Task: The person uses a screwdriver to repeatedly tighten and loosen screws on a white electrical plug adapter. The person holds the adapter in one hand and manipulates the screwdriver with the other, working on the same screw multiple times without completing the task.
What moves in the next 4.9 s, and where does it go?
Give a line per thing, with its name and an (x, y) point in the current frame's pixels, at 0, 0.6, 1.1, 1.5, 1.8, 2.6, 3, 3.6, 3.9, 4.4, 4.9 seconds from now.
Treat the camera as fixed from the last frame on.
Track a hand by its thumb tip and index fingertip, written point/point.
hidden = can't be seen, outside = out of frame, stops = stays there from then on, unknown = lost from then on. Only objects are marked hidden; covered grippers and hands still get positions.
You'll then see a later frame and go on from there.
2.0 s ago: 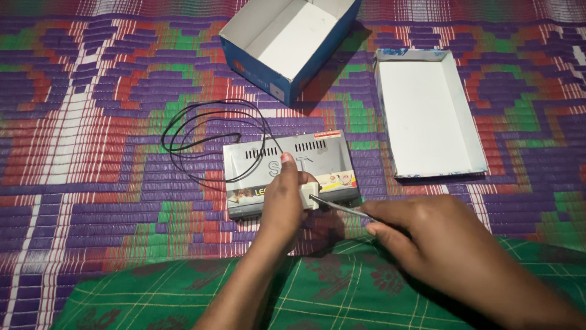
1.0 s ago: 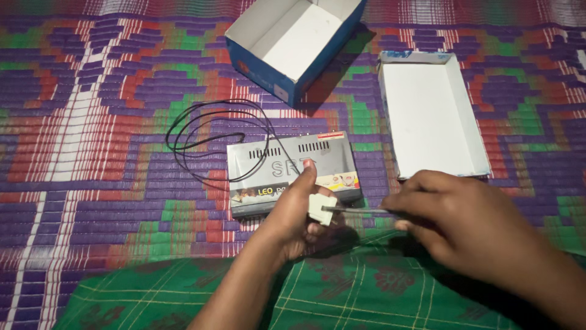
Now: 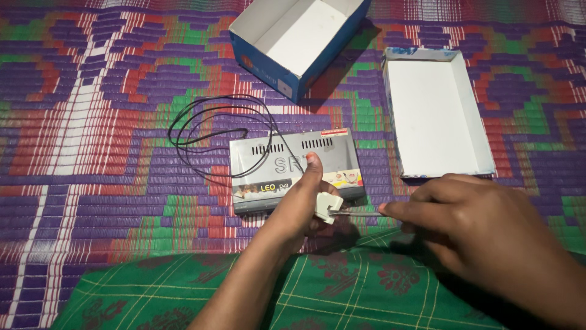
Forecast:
white electrical plug: (327, 206) (324, 199) (323, 195) (325, 195) (322, 195) (327, 205) (328, 205) (330, 211) (331, 220) (327, 206) (329, 210)
dark-handled screwdriver: (377, 214) (397, 223) (390, 224) (386, 224) (380, 222) (387, 223) (387, 220) (383, 215) (384, 218) (398, 205) (385, 206)
left hand: (309, 157)/(335, 198) (303, 152)/(331, 192) (301, 149)/(332, 190) (305, 151)/(334, 193) (302, 152)/(332, 191) (313, 159)/(337, 198) (312, 157)/(337, 201) (313, 164)/(340, 203) (326, 170)/(344, 212) (312, 161)/(335, 198) (318, 162)/(338, 201)
right hand: (423, 240)/(394, 211) (401, 248)/(392, 220) (394, 233)/(377, 216) (390, 234)/(373, 221) (388, 232)/(370, 219) (393, 232)/(379, 235) (396, 220)/(385, 231) (388, 221)/(390, 210) (396, 233)/(389, 212) (422, 224)/(402, 195) (422, 221)/(400, 200)

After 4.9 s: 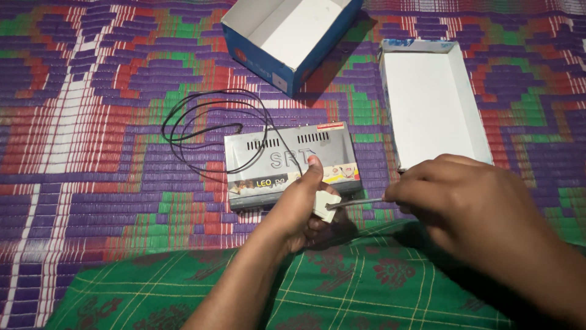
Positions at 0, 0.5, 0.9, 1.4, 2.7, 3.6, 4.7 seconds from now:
white electrical plug: (326, 205) (324, 203) (323, 202) (324, 201) (320, 205) (323, 219) (326, 199)
dark-handled screwdriver: (381, 200) (392, 210) (393, 224) (390, 215) (382, 208) (365, 220) (348, 193)
left hand: (314, 158)/(335, 197) (312, 154)/(333, 194) (311, 153)/(333, 193) (310, 149)/(334, 193) (306, 160)/(330, 197) (320, 171)/(343, 209) (301, 153)/(334, 188)
right hand: (418, 215)/(396, 194) (402, 228)/(389, 200) (396, 238)/(395, 228) (390, 224)/(382, 215) (374, 223)/(376, 203) (386, 241)/(377, 222) (338, 222)/(332, 184)

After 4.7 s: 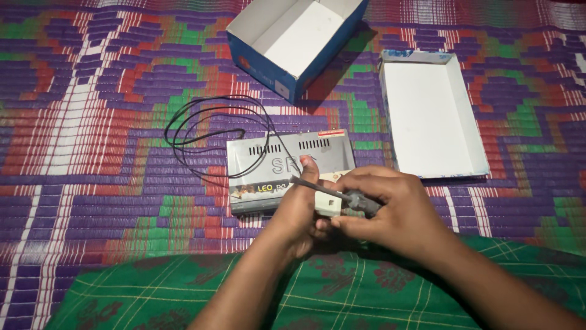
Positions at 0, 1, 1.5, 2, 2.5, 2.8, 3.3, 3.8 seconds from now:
white electrical plug: (328, 204) (322, 204) (323, 218) (323, 203) (321, 179) (317, 177) (317, 183) (322, 177)
dark-handled screwdriver: (350, 198) (376, 203) (371, 214) (346, 245) (378, 198) (376, 187) (372, 189) (393, 172)
left hand: (304, 158)/(336, 193) (300, 153)/(331, 192) (323, 166)/(336, 211) (304, 156)/(331, 194) (293, 143)/(326, 173) (293, 145)/(322, 166) (296, 149)/(323, 175) (310, 152)/(326, 165)
right hand: (340, 226)/(334, 189) (396, 213)/(383, 198) (399, 222)/(375, 205) (368, 251)/(355, 244) (381, 211)/(371, 192) (387, 210)/(373, 180) (396, 212)/(381, 185) (410, 184)/(413, 161)

